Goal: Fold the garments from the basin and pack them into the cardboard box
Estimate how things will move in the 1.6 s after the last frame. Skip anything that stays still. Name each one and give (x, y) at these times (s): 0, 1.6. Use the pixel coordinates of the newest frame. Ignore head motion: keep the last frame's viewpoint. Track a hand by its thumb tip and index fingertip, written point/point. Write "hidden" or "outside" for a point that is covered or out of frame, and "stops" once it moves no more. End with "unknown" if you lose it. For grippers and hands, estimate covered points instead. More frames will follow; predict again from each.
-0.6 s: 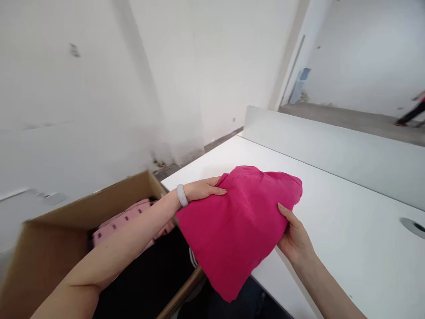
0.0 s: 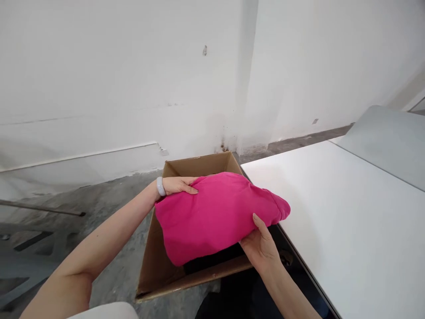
folded magenta garment: (216, 215) (212, 235)
left hand: (199, 194)/(212, 182) (202, 230)/(215, 220)
right hand: (252, 215)/(250, 207) (245, 241)/(239, 229)

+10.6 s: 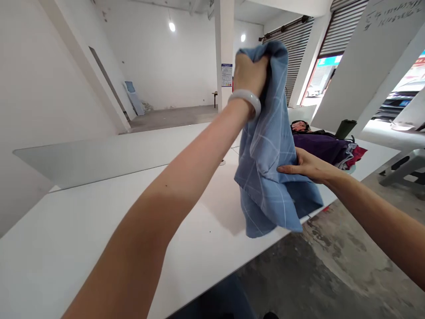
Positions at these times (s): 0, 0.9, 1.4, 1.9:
blue checked shirt: (271, 159) (198, 219) (200, 255) (201, 246)
right hand: (278, 167)/(270, 150) (245, 160)/(244, 158) (240, 191)/(232, 187) (223, 169)/(224, 171)

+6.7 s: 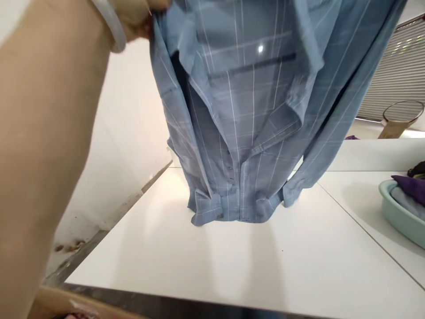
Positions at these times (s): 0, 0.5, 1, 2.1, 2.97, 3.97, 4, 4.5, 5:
blue checked shirt: (246, 115) (242, 178) (239, 220) (243, 226) (241, 227) (244, 237) stops

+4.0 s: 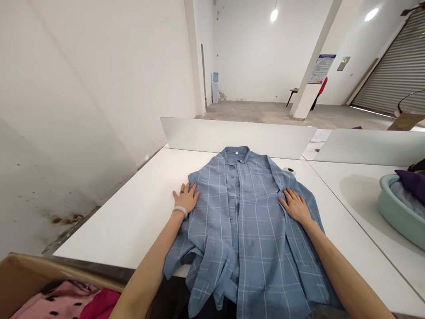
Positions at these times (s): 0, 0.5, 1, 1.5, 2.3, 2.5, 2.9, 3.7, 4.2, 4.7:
blue checked shirt: (242, 222) (242, 222) (242, 222) (241, 214) (240, 211) (240, 211) (238, 212) (238, 210) (239, 203) (239, 203)
left hand: (198, 192)/(196, 185) (197, 192)/(196, 185) (195, 192)/(196, 186) (225, 269)/(229, 241) (97, 198)/(113, 195) (163, 200)/(166, 195) (226, 277)/(228, 271) (223, 181)/(223, 180) (229, 153)/(228, 154) (234, 161)/(230, 155)
right hand: (281, 200)/(283, 192) (281, 200)/(283, 192) (281, 200)/(282, 193) (281, 200)/(283, 193) (280, 200)/(283, 193) (288, 196)/(290, 189) (289, 215)/(288, 204) (268, 183)/(265, 183) (244, 169)/(242, 169) (242, 161)/(239, 161)

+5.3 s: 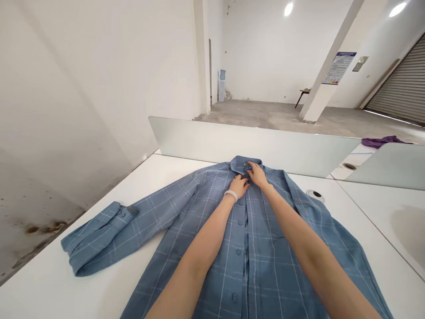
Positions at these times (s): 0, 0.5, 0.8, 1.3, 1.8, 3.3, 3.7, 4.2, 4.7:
blue checked shirt: (246, 237) (249, 257) (250, 265) (247, 264) (247, 264) (251, 295) (249, 296) (247, 292) (246, 267)
left hand: (248, 185)/(250, 181) (249, 187)/(250, 182) (251, 188)/(251, 179) (264, 227)/(258, 210) stops
right hand: (249, 171)/(247, 165) (240, 293)/(228, 258) outside outside outside outside outside (275, 276)/(267, 261) (253, 180)/(250, 185)

